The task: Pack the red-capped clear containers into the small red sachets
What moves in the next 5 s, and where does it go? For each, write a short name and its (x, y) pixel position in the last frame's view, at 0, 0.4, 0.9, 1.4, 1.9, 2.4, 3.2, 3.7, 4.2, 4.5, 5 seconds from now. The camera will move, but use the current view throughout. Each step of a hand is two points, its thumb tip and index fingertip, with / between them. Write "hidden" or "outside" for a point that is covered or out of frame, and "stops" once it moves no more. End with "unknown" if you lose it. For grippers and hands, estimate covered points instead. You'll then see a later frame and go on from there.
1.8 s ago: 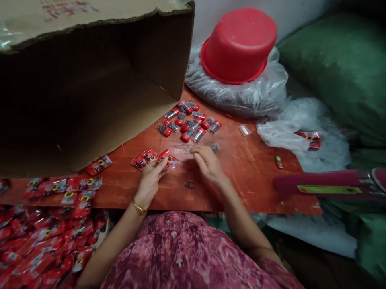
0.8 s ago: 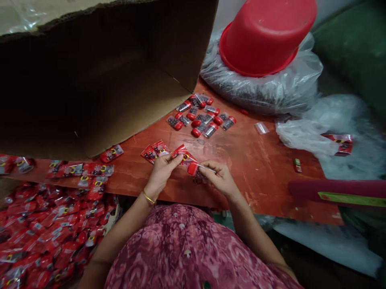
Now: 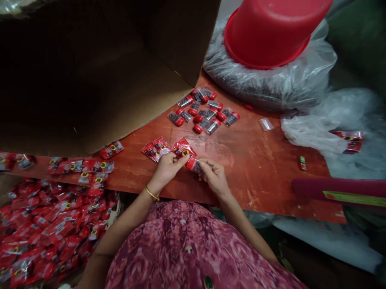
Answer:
red printed sachet: (185, 154) (184, 153) (186, 150) (177, 153) (172, 153) (107, 155) (109, 151) stops
red-capped clear container: (195, 165) (198, 165) (193, 163) (186, 161) hidden hidden hidden hidden hidden hidden hidden
red printed sachet: hidden hidden hidden hidden hidden (162, 149) (162, 147) (172, 142) (182, 148) stops
red-capped clear container: hidden hidden hidden hidden (200, 125) (206, 140) (215, 150) (218, 147) (218, 147) (218, 149) (210, 161)
red-capped clear container: (213, 126) (213, 126) (213, 126) (213, 126) (213, 126) (222, 131) (230, 141) stops
right hand: (198, 163)/(194, 165) (196, 166)/(193, 165) (198, 161)/(193, 161) (193, 160)/(187, 161) (178, 157)/(187, 163) (203, 144)/(204, 135) (210, 156)/(210, 152) (177, 146)/(173, 148) (188, 152)/(183, 159) (224, 149)/(216, 140) (217, 163)/(210, 167)

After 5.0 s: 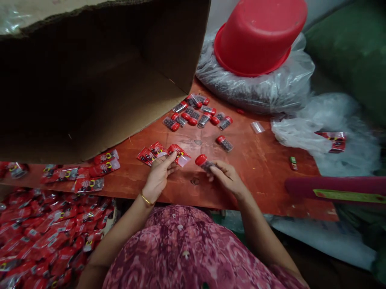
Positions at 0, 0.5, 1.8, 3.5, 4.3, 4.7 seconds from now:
red printed sachet: (179, 155) (179, 158) (135, 153) (107, 168) stops
red-capped clear container: (205, 164) (194, 170) hidden hidden hidden hidden
red-capped clear container: (224, 144) (224, 144) (224, 144) (224, 144) (224, 146) (216, 158)
red printed sachet: hidden hidden (160, 152) (177, 144) (185, 149) (183, 149)
left hand: (178, 151)/(175, 157) (180, 155)/(179, 159) (139, 150)/(145, 153) unknown
right hand: (211, 166)/(206, 170) (198, 169)/(196, 174) (197, 146)/(198, 146) (180, 148)/(178, 155) (220, 150)/(228, 143) (222, 157)/(213, 157)

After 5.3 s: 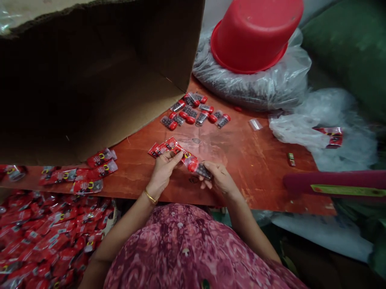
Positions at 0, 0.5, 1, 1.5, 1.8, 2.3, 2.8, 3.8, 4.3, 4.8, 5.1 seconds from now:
red-capped clear container: (200, 169) (196, 166) (196, 163) (195, 167) (191, 166) (190, 156) (183, 157) hidden hidden hidden hidden
red printed sachet: (183, 155) (181, 153) (181, 155) (180, 157) (176, 149) (175, 144) (173, 146) (173, 154) (103, 160) stops
red-capped clear container: hidden hidden hidden hidden hidden (186, 117) (186, 117) (186, 117) (184, 115) (185, 130) (186, 139)
bunch of filled red sachets: (72, 178) (72, 178) (72, 178) (72, 178) (72, 178) (72, 178) (72, 178) (72, 178) (72, 178) (59, 188) hidden
left hand: (185, 152)/(183, 155) (182, 149)/(180, 153) (182, 149)/(179, 155) (183, 153)/(180, 155) (185, 152)/(182, 153) (185, 148)/(182, 151) (184, 149)/(185, 153) (181, 155)/(182, 160) (107, 168)/(114, 164) (86, 180)/(87, 174) (51, 204)/(61, 195)
right hand: (204, 164)/(199, 175) (202, 173)/(196, 160) (200, 171)/(197, 160) (198, 173)/(195, 163) (194, 172)/(192, 161) (193, 164)/(192, 152) (186, 164)/(184, 152) (177, 161)/(183, 168) (182, 106)/(192, 97) (185, 117)/(185, 112) (173, 118)/(174, 107)

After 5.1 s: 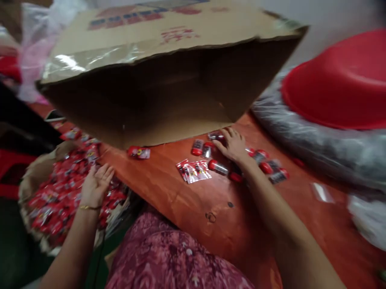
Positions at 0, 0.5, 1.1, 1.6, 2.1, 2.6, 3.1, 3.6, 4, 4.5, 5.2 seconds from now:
red printed sachet: (201, 169) (201, 169) (201, 169) (202, 170) (202, 168) (203, 167) (203, 162) (213, 172) (206, 175) (206, 174) (207, 179)
red-capped clear container: hidden hidden hidden hidden (247, 180) (247, 180) (247, 180) (247, 180) (247, 180) (241, 187) (226, 211)
red-capped clear container: (216, 136) (211, 144) (218, 140) stops
red-capped clear container: (218, 167) (217, 170) (218, 169) (227, 166) stops
red-capped clear container: hidden hidden (223, 161) (229, 155) stops
red-capped clear container: hidden hidden (234, 160) (239, 152) stops
left hand: (94, 171)/(102, 167) (149, 165)/(143, 152) (87, 183)/(89, 184) (200, 173)/(200, 168) (205, 170)/(204, 165) (202, 166)/(205, 163) (202, 165)/(198, 170) (198, 166)/(193, 158) (213, 177)/(204, 178) (210, 174)/(204, 175) (212, 176)/(206, 182)
right hand: (214, 141)/(218, 131) (209, 149)/(212, 141) (228, 178)/(227, 171) (223, 174)/(221, 168) (217, 182)/(214, 177) (213, 176)/(211, 172) (208, 171)/(204, 178) (222, 174)/(216, 181) (225, 180)/(214, 180) (234, 192)/(241, 179) (228, 219)/(229, 203)

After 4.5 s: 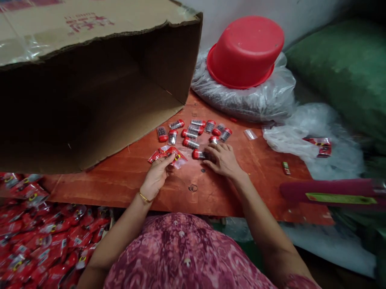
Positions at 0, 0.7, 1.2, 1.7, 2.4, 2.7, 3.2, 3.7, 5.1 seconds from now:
red printed sachet: (176, 157) (178, 160) (177, 159) (178, 159) (170, 158) (170, 154) (169, 156) (133, 168) (73, 184)
red-capped clear container: (205, 155) (198, 176) (190, 174) (192, 172) (184, 171) (183, 167) (177, 167) hidden hidden
red printed sachet: hidden hidden hidden hidden hidden hidden hidden (165, 156) (178, 158)
left hand: (178, 154)/(174, 158) (180, 156)/(178, 162) (183, 160)/(179, 162) (188, 166)/(184, 165) (183, 163)/(181, 162) (181, 160)/(181, 162) (178, 160)/(177, 163) (136, 163)/(142, 167) (179, 158)/(179, 160)
right hand: (203, 161)/(204, 149) (203, 182)/(199, 170) (195, 181)/(191, 168) (192, 176)/(191, 165) (181, 177)/(181, 164) (179, 174)/(181, 161) (185, 170)/(183, 167) (180, 156)/(180, 162) (184, 156)/(185, 166)

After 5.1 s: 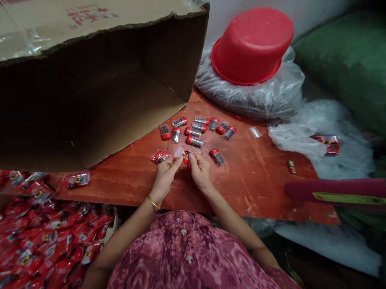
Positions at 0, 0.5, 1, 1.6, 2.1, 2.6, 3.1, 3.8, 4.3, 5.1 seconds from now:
red printed sachet: (182, 156) (186, 156) (188, 169) (190, 163) (184, 162) (180, 164) (165, 163) (169, 165) (172, 160) (168, 158)
red-capped clear container: (217, 157) (217, 157) (217, 157) (217, 157) (217, 157) (214, 164) (191, 172) (187, 175) (187, 170) (188, 167)
left hand: (184, 157)/(183, 158) (191, 157)/(187, 160) (185, 173)/(185, 176) (193, 172)/(194, 167) (184, 162)/(185, 167) (180, 160)/(182, 165) (166, 157)/(167, 161) (171, 161)/(172, 163) (181, 166)/(178, 163) (173, 164)/(180, 169)
right hand: (188, 155)/(189, 165) (192, 157)/(188, 162) (189, 172)/(188, 172) (196, 164)/(195, 170) (194, 166)/(192, 169) (205, 167)/(210, 166) (184, 180)/(188, 167) (181, 182)/(183, 169) (180, 175)/(183, 165) (183, 173)/(190, 171)

